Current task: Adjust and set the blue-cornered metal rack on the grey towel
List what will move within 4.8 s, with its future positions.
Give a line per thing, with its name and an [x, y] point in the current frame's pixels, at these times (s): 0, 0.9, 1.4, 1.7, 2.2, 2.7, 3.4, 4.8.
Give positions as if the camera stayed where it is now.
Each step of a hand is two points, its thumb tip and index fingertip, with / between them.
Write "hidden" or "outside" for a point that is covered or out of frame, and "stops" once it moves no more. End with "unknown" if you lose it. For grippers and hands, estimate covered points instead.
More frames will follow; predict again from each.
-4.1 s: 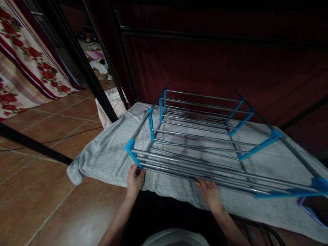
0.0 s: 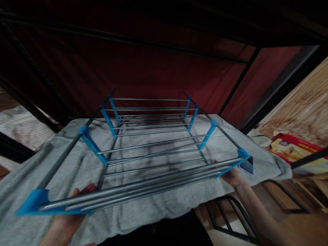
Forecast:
metal rack with blue corners: [151, 146] [158, 145] [154, 146] stops
right hand: [220, 164]/[220, 165] [218, 167]/[213, 165] unknown

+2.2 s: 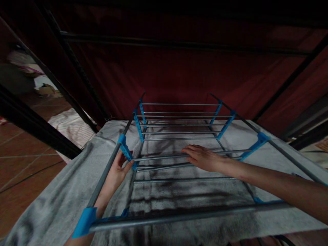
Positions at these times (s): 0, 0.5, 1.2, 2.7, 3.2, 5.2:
left hand: [135, 162]/[130, 151] [136, 158]/[133, 153] [136, 158]/[133, 153] [141, 167]/[139, 164] stops
right hand: [188, 159]/[181, 155] [183, 157]/[182, 159] [179, 156]/[181, 157] [173, 168]/[173, 166] [173, 166]/[174, 165] [171, 164]/[173, 167]

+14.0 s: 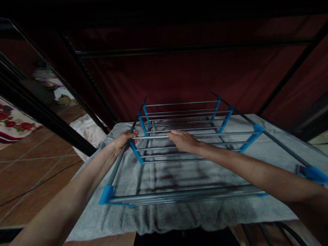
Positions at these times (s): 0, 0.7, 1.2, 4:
metal rack with blue corners: [187, 146] [189, 145] [188, 145] [185, 138]
left hand: [138, 136]/[137, 133] [140, 137]/[138, 134] [142, 137]/[138, 134] [197, 163]/[199, 158]
right hand: [171, 139]/[169, 140] [173, 140]/[169, 142] [170, 141]/[168, 140] [240, 162]/[236, 155]

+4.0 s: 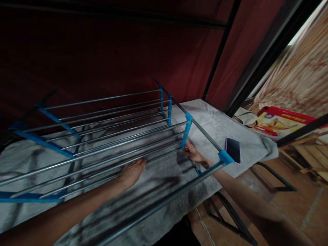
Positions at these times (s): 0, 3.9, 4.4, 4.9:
metal rack with blue corners: [123, 145] [124, 150] [130, 151] [134, 149]
left hand: [142, 170]/[147, 162] [143, 167]/[144, 162] [74, 188]/[79, 189] unknown

